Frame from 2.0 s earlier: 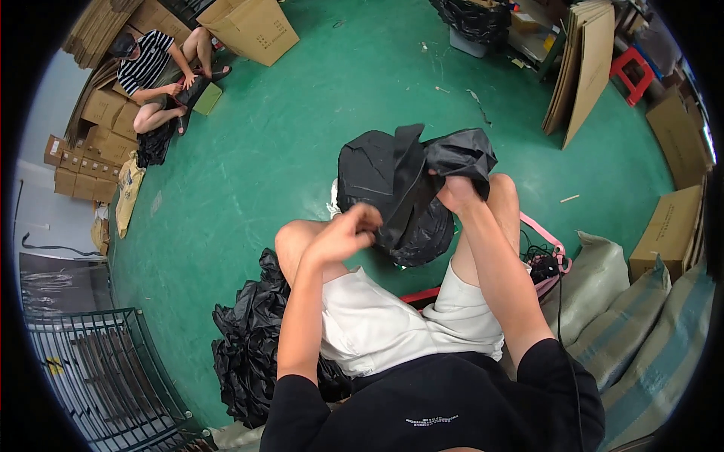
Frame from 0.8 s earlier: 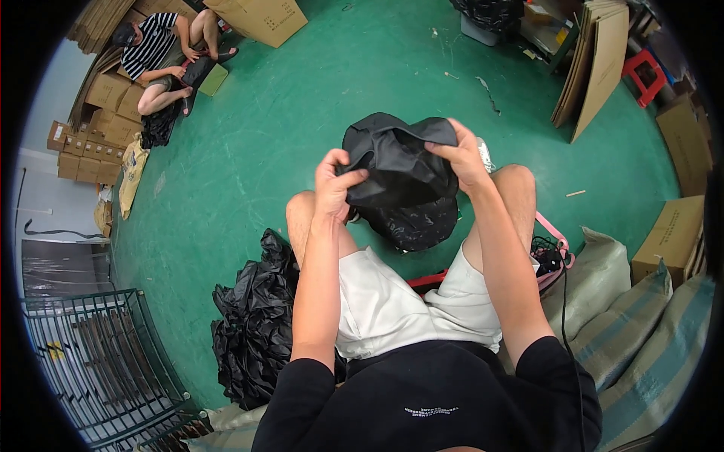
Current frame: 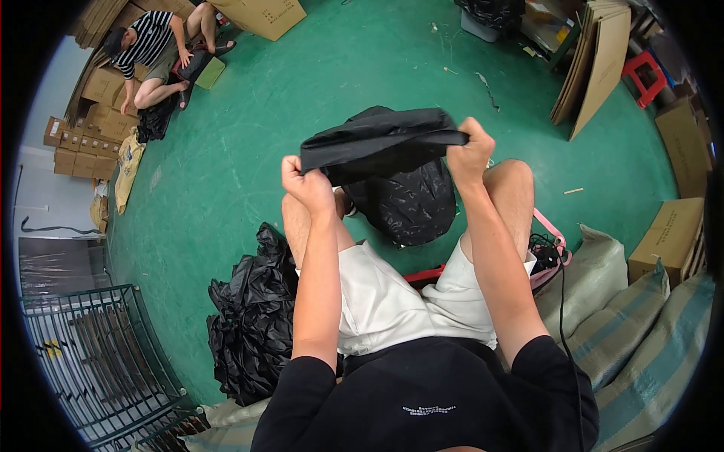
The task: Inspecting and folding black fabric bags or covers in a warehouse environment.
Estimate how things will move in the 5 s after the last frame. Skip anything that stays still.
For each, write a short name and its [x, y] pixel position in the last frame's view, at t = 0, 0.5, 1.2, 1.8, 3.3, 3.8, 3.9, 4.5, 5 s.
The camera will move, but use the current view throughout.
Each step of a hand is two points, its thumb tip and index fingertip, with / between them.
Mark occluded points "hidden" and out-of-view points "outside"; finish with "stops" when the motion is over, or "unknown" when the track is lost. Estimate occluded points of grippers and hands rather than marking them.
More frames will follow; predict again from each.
black fabric cover: [382, 145] [357, 149] [392, 187] [406, 199] [448, 211] [440, 191] [443, 201] [432, 182] [386, 164]
left hand: [306, 156]/[303, 172] [301, 143]/[343, 128] [365, 201]/[387, 175] [355, 192]/[378, 158] [421, 189]/[423, 192] [401, 173]/[406, 157] [412, 186]/[421, 164] [390, 163]/[395, 167] [298, 162]/[313, 152]
right hand: [458, 133]/[464, 137] [395, 186]/[406, 184] [447, 126]/[425, 115] [454, 163]/[420, 138] [480, 194]/[458, 166] [465, 182]/[443, 153] [463, 187]/[443, 160] [478, 159]/[455, 128] [524, 162]/[464, 119]

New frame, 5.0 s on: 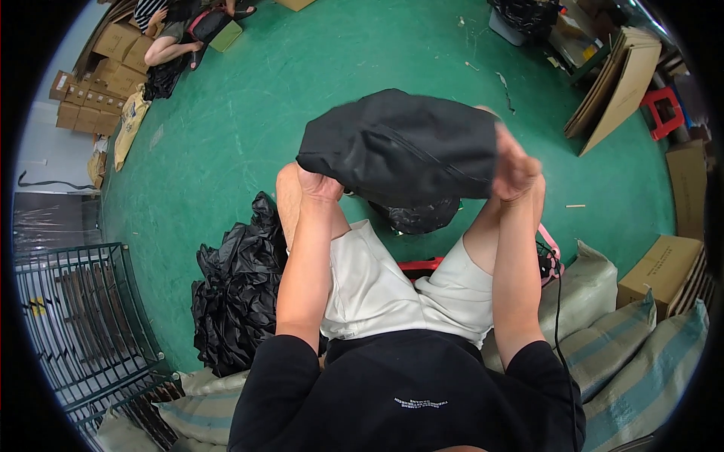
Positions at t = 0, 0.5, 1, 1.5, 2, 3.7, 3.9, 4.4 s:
black fabric cover: [402, 147] [405, 171] [409, 135] [409, 157] [417, 172] [395, 151] [400, 152] [401, 153]
left hand: [308, 133]/[325, 124] [330, 134]/[351, 129] [312, 139]/[341, 108] [329, 138]/[355, 120] [367, 153]/[387, 138] [373, 177]/[366, 183] [390, 182]/[384, 196] [390, 192]/[386, 207]
right hand: [543, 169]/[488, 115] [471, 150]/[438, 137] [507, 140]/[480, 124] [467, 136]/[447, 124] [460, 141]/[455, 133] [445, 165]/[449, 172] [447, 165]/[450, 173] [449, 169]/[451, 174]

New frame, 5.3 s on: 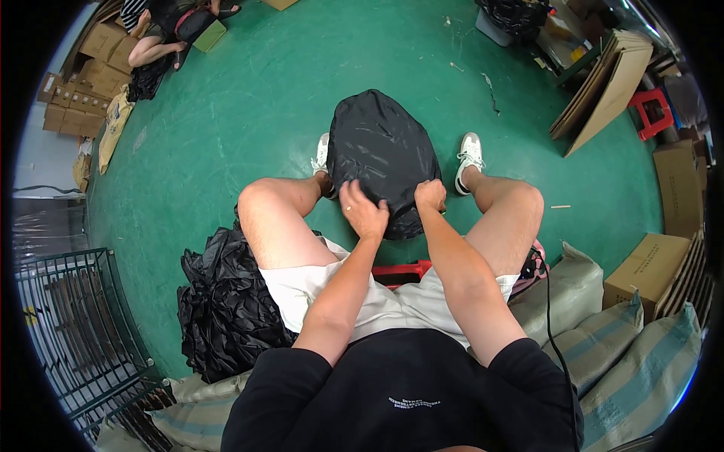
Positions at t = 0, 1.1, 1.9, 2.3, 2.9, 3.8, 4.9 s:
black fabric cover: [382, 153] [375, 169] [391, 115] stops
black fabric cover: hidden hidden hidden [305, 279] [302, 273] [215, 149] [400, 144]
left hand: [380, 199]/[353, 185] [422, 265]/[416, 228] [281, 287]/[286, 283] [323, 290]/[310, 286] [314, 281]/[309, 288] [275, 192]/[268, 186] [363, 132]/[352, 133]
right hand: [426, 182]/[430, 186] [399, 194]/[399, 181] [408, 195]/[419, 190] [414, 194]/[423, 194] [410, 197]/[418, 199] [384, 166]/[379, 166] [412, 178]/[403, 155]

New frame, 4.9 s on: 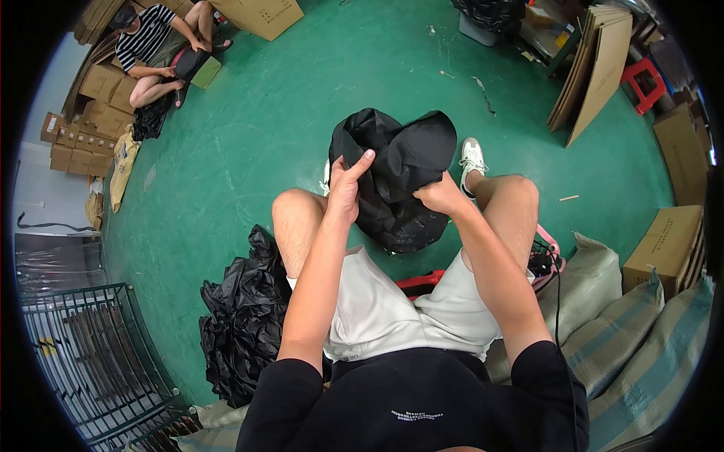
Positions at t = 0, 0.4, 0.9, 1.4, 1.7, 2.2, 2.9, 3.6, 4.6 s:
black fabric cover: [398, 158] [397, 153] [381, 176] [376, 185] [377, 185] [376, 211] [385, 187] [403, 161] [390, 187]
left hand: [361, 151]/[352, 153] [342, 154]/[346, 146] [338, 157]/[354, 146] [349, 162]/[364, 157] [351, 170]/[364, 166] [313, 157]/[356, 161] [294, 162]/[328, 150] [288, 167]/[331, 146] [313, 181]/[342, 163]
right hand: [413, 189]/[402, 169] [434, 160]/[427, 136] [398, 171]/[411, 127] [391, 186]/[386, 162] [399, 169]/[395, 162] [408, 189]/[392, 185] [442, 138]/[417, 125] [513, 142]/[464, 123] [465, 173]/[413, 157]

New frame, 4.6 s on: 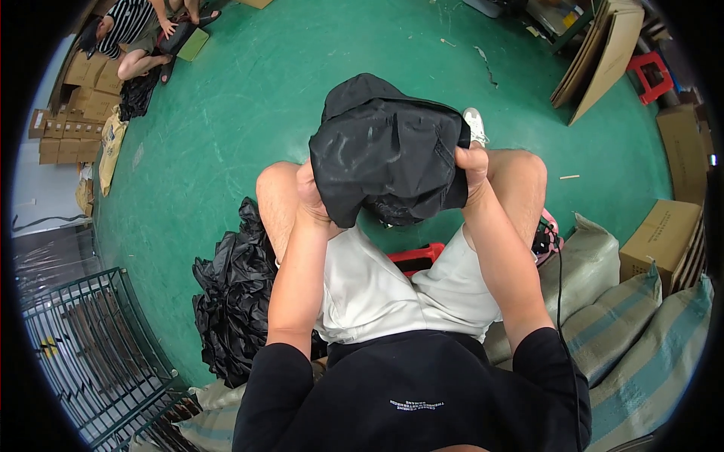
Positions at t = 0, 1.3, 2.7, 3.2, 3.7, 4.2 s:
black fabric cover: [388, 158] [383, 137] [384, 156] [390, 144] [379, 146] [388, 160]
left hand: [302, 152]/[334, 131] [282, 149]/[299, 114] [313, 129]/[335, 118] [341, 133]/[326, 120] [318, 126]/[315, 111] [305, 120]/[305, 109]
right hand: [473, 145]/[414, 125] [471, 88]/[451, 86] [424, 134]/[409, 115] [432, 107]/[421, 102] [426, 117]/[418, 102] [457, 101]/[448, 104]

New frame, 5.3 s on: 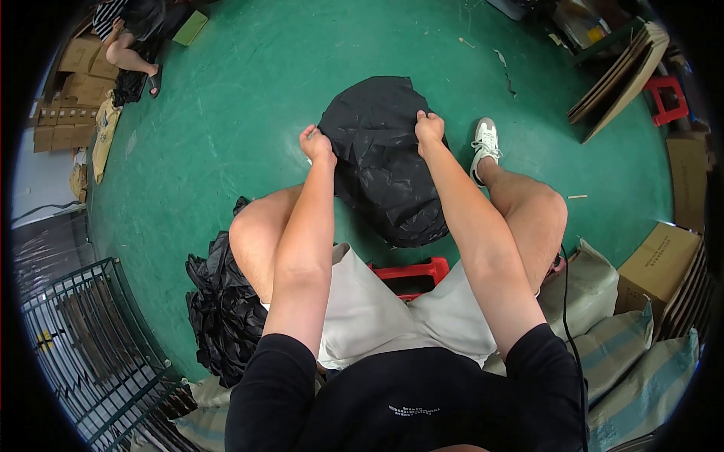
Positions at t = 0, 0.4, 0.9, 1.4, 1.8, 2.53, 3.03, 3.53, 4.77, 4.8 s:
black fabric cover: [377, 141] [377, 141] [384, 144] [389, 147] [390, 150] [393, 153] [388, 151] [391, 154] [385, 117] [385, 117]
left hand: [316, 128]/[314, 127] [341, 152]/[320, 154] [354, 175]/[346, 183] [364, 190]/[364, 203] [369, 191]/[365, 202] [364, 194]/[370, 203] [414, 205]/[391, 173] [435, 272]/[426, 236] [279, 259]/[271, 264] [279, 261]/[271, 264]
right hand: [420, 112]/[429, 115] [428, 134]/[435, 136] [430, 157]/[439, 163] [439, 170]/[441, 176] [446, 178]/[446, 181] [450, 181]/[448, 186] [447, 183]/[445, 186] [395, 186]/[396, 172] [421, 176]/[423, 172] [421, 175]/[423, 172]

